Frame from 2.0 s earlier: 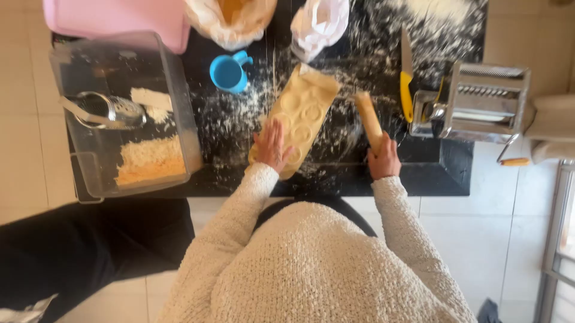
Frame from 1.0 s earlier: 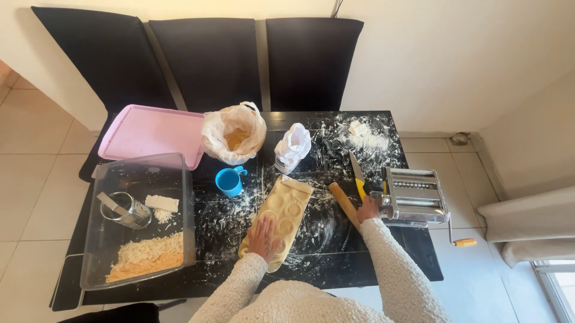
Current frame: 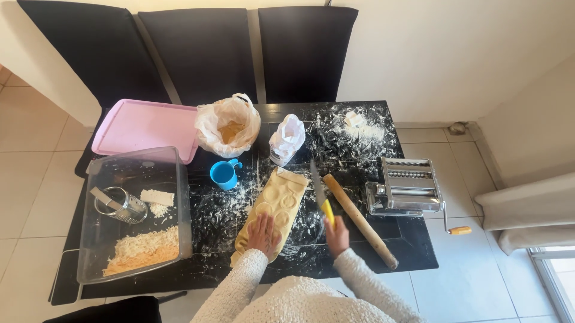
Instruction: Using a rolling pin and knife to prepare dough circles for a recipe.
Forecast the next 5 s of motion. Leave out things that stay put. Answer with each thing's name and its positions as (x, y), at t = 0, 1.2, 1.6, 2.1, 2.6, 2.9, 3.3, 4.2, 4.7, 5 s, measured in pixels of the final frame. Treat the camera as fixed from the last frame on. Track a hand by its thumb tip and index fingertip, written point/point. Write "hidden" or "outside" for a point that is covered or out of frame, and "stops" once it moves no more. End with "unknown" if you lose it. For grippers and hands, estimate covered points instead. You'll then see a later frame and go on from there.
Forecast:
yellow-handled knife: (324, 203) (301, 225) (296, 227) (279, 230) (288, 239) (298, 243) (303, 251) (298, 242) (290, 226) (288, 225)
dough-covered ravioli mold: (272, 214) (272, 208) (280, 211) (280, 218) (281, 221) (281, 220) (282, 223) (285, 221) stops
left hand: (281, 235)/(271, 215) (279, 238)/(277, 219) (278, 245)/(263, 225) (281, 253)/(270, 229) (281, 249)/(270, 227) (281, 242)/(270, 219) (280, 244)/(270, 222) (276, 243)/(267, 222) (281, 251)/(266, 227) (282, 255)/(265, 230)
right hand: (326, 219)/(327, 223) (312, 237)/(315, 231) (321, 238)/(323, 230) (309, 242)/(304, 231) (313, 250)/(306, 238) (312, 251)/(306, 238) (312, 254)/(306, 241) (313, 256)/(306, 241) (318, 251)/(312, 238) (316, 252)/(310, 239)

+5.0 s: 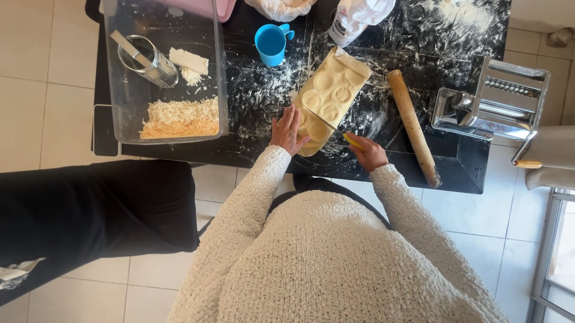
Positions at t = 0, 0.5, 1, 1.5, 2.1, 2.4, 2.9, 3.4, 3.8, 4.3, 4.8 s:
yellow-handled knife: (342, 134) (340, 134) (349, 137) (352, 138) (344, 135) (336, 130) (333, 129) (340, 133) (346, 135) (350, 139) (365, 134)
left hand: (310, 137)/(297, 107) (309, 137)/(296, 106) (306, 134)/(295, 105) (307, 135)/(296, 106) (304, 136)/(293, 107) (302, 134)/(290, 107) (302, 135)/(290, 108) (302, 136)/(290, 110) (298, 135)/(285, 110) (297, 141)/(300, 125) (296, 144)/(300, 125)
right hand: (350, 147)/(347, 132) (347, 146)/(343, 131) (356, 149)/(354, 135) (360, 149)/(356, 134) (352, 149)/(348, 135) (343, 144)/(339, 130) (340, 143)/(334, 128) (349, 148)/(343, 134) (356, 150)/(348, 135) (361, 154)/(354, 139) (374, 144)/(372, 132)

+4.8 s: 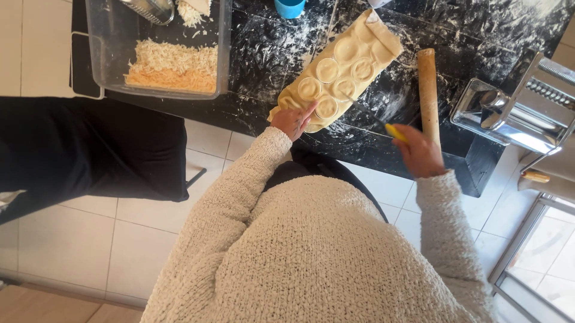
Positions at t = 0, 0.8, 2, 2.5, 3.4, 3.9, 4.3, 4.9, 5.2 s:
yellow-handled knife: (387, 127) (367, 78) (374, 71) (379, 70) (386, 72) (385, 110) (377, 129) (373, 116) (369, 118)
dough-covered ravioli mold: (338, 74) (334, 77) (336, 78) (337, 77) (336, 78) (334, 81) (331, 81) (329, 78) (324, 83)
left hand: (307, 118)/(315, 98) (303, 123)/(311, 103) (304, 124)/(314, 102) (303, 122)/(313, 101) (303, 124)/(311, 105) (309, 121)/(317, 97) (316, 116)/(323, 97) (320, 124)/(321, 95) (309, 127)/(314, 102)
right hand: (395, 140)/(396, 125) (385, 77)/(369, 80) (396, 69)/(379, 76) (390, 73)/(377, 77) (391, 77)/(382, 80) (389, 125)/(388, 109) (380, 142)/(384, 129) (378, 133)/(376, 116) (372, 134)/(372, 117)

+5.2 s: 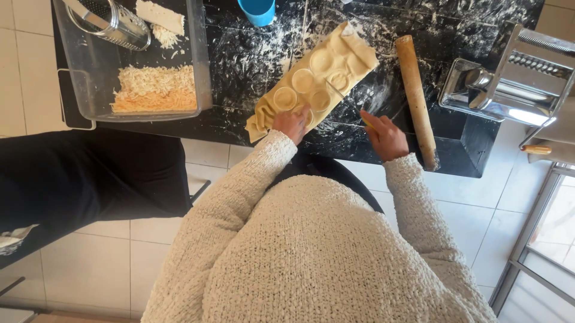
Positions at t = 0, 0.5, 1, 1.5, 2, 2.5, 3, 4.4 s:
yellow-handled knife: (361, 113) (357, 118) (354, 118) (378, 122) (374, 108) (374, 108) (374, 107) (391, 129)
left hand: (305, 130)/(306, 104) (303, 130)/(306, 104) (304, 129)/(307, 103) (304, 129)/(306, 104) (303, 129)/(305, 104) (302, 130)/(303, 105) (301, 128)/(303, 103) (304, 115)/(313, 85)
right hand: (367, 129)/(364, 112) (362, 134)/(359, 116) (360, 135)/(355, 118) (381, 137)/(380, 122) (376, 123)/(375, 107) (377, 123)/(375, 107) (376, 124)/(375, 108) (388, 142)/(395, 127)

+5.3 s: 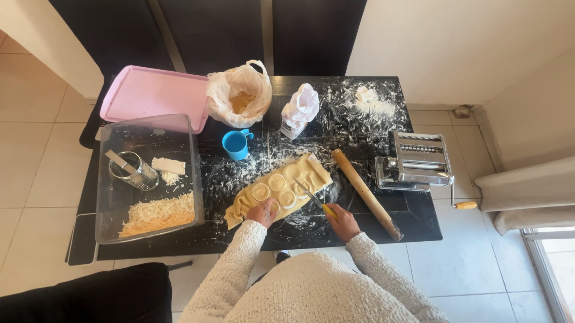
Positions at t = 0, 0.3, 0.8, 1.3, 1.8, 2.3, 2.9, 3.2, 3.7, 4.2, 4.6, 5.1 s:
yellow-handled knife: (323, 205) (321, 207) (335, 208) (336, 192) (313, 187) (309, 186) (307, 186) (310, 183) (310, 182) (313, 183) (317, 189) (297, 205)
dough-covered ravioli mold: (280, 190) (278, 191) (285, 197) (282, 204) stops
left hand: (276, 212)/(273, 199) (276, 209)/(273, 198) (274, 213)/(272, 199) (274, 225)/(268, 206) (276, 227)/(273, 216) (278, 225)/(274, 211) stops
right hand: (326, 215)/(328, 204) (324, 217)/(325, 207) (340, 213)/(339, 207) (340, 195)/(330, 192) (324, 187)/(307, 189) (318, 186)/(302, 187) (318, 185)/(301, 187) (318, 182)/(306, 184) (320, 178)/(305, 182) (319, 181)/(306, 185) (324, 192)/(313, 183) (306, 220)/(297, 203)

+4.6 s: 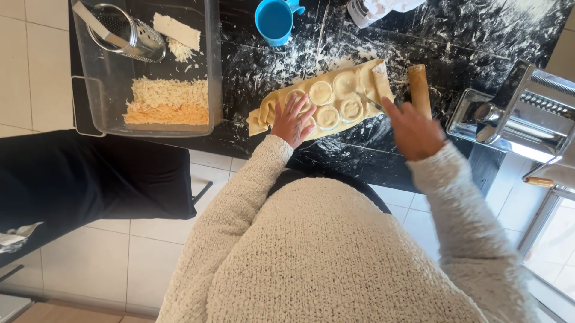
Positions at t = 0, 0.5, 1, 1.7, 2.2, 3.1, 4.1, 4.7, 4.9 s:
wooden rolling pin: (426, 128) (426, 128) (426, 128) (426, 128) (426, 128) (426, 128) (437, 109) (441, 98) (414, 94)
yellow-handled knife: (385, 109) (349, 116) (345, 116) (349, 127) (366, 141) (402, 116) (427, 142) (427, 142) hidden
dough-covered ravioli mold: (323, 102) (324, 101) (325, 101) (326, 99) (324, 100) (323, 95) (331, 80) (335, 69) (332, 73)
left hand: (314, 127)/(314, 106) (314, 124)/(312, 104) (315, 125)/(313, 105) (316, 125)/(312, 104) (318, 119)/(319, 100) (336, 114)/(337, 92) (338, 115)/(345, 94) (339, 109)/(345, 87) (350, 96)/(350, 73)
right hand: (393, 120)/(385, 100) (353, 138)/(350, 114) (347, 138)/(346, 115) (352, 150)/(353, 127) (369, 154)/(370, 132) (407, 140)/(400, 118) (430, 128)/(451, 116) (432, 122)/(456, 113) (412, 127)/(431, 115)

